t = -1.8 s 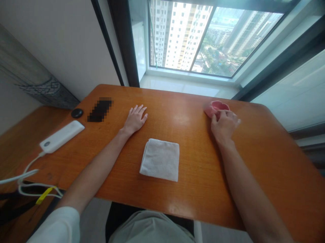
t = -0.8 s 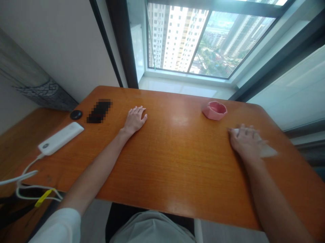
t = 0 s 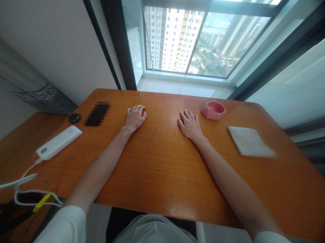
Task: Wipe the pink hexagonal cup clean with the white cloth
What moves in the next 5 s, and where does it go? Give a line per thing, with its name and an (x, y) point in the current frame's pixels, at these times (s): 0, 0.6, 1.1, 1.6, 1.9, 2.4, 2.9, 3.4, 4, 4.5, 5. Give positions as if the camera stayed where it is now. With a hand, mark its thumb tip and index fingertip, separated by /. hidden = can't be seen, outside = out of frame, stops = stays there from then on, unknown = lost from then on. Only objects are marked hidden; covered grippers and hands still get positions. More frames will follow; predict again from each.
pink hexagonal cup: (213, 110) (213, 110) (213, 110) (213, 109) (192, 114) (164, 125) stops
white cloth: (249, 142) (249, 142) (249, 142) (249, 142) (249, 142) (249, 142) (187, 159) (162, 167) (162, 167) (162, 167) (155, 203)
right hand: (179, 120)/(180, 112) (179, 120)/(180, 112) (179, 120)/(180, 113) (209, 114)/(213, 107) (186, 119)/(188, 117) (196, 124)/(195, 116) (176, 168)/(174, 147) (193, 119)/(197, 111) (193, 120)/(197, 114) (196, 121)/(196, 114) (152, 220)/(143, 196)

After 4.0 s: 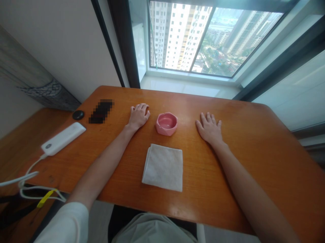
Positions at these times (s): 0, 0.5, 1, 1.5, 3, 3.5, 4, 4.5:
pink hexagonal cup: (167, 124) (167, 124) (167, 124) (167, 124) hidden hidden hidden (170, 116)
white cloth: (164, 167) (164, 167) (157, 202) (237, 97) (167, 123) (167, 123) (166, 122) (166, 120)
right hand: (197, 120)/(201, 114) (200, 121)/(201, 114) (154, 220)/(145, 195) (221, 107)/(209, 111) (160, 131)/(160, 114) (160, 131)/(160, 114) (160, 129)/(160, 118) (160, 122)/(165, 123)

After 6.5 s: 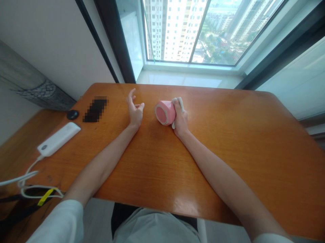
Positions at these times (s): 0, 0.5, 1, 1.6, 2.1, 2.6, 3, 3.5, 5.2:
pink hexagonal cup: (165, 113) (169, 114) (164, 116) (167, 115) (172, 114) (170, 119) (170, 119) (165, 118) (169, 118)
white cloth: (179, 107) (178, 115) (176, 114) (179, 115) (180, 121) (179, 124) (178, 122) (172, 119) hidden
left hand: (145, 99)/(138, 91) (170, 127)/(175, 114) (160, 121)/(164, 102) (144, 98)/(150, 108) (169, 128)/(174, 107) (172, 131)/(177, 114) (172, 132)/(176, 115) (165, 127)/(168, 107) (171, 135)/(169, 104)
right hand: (176, 99)/(172, 108) (182, 99)/(174, 105) (170, 109)/(167, 116) (168, 109)/(170, 118) (180, 102)/(173, 106) (174, 100)/(164, 106) (181, 98)/(165, 108) (178, 100)/(165, 111) unknown

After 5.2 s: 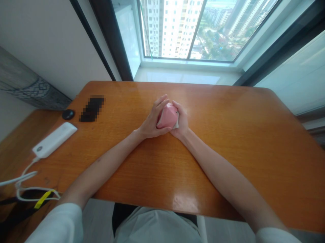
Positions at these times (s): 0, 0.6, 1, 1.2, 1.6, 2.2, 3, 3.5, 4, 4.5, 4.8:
white cloth: hidden (173, 117) (175, 121) (172, 117) (175, 123) (174, 114) (172, 116) (171, 117) (176, 123) (172, 118) (176, 115)
left hand: (170, 134)/(168, 102) (159, 116)/(166, 101) (167, 129)/(167, 103) (158, 118)/(164, 102) (164, 129)/(166, 99) (158, 119)/(164, 97) (160, 119)/(165, 98) (158, 115)/(164, 100) (165, 128)/(167, 99) (156, 110)/(168, 103) (160, 115)/(167, 100)

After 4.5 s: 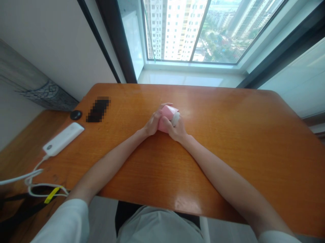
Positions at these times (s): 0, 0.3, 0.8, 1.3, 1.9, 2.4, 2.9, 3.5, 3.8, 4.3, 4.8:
white cloth: (176, 119) (179, 117) (180, 125) (179, 115) (181, 115) (179, 117) (179, 116) stops
left hand: (161, 112)/(172, 105) (165, 116)/(171, 102) (171, 134)/(173, 106) (171, 122)/(169, 107) (172, 131)/(170, 106) (170, 135)/(172, 106) (171, 128)/(169, 103) (173, 125)/(170, 106) (172, 135)/(171, 104) (169, 117)/(169, 106) (173, 132)/(171, 105)
right hand: (162, 114)/(167, 123) (168, 110)/(168, 119) (175, 103)/(171, 109) (170, 107)/(167, 114) (175, 104)/(169, 114) (174, 104)/(169, 113) unknown

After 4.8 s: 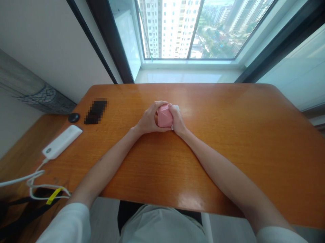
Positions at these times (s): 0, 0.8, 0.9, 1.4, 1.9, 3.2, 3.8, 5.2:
left hand: (170, 130)/(167, 104) (165, 117)/(166, 105) (164, 118)/(166, 103) (169, 125)/(167, 105) (169, 130)/(167, 103) (169, 132)/(168, 105) (169, 132)/(168, 105) (169, 124)/(166, 104)

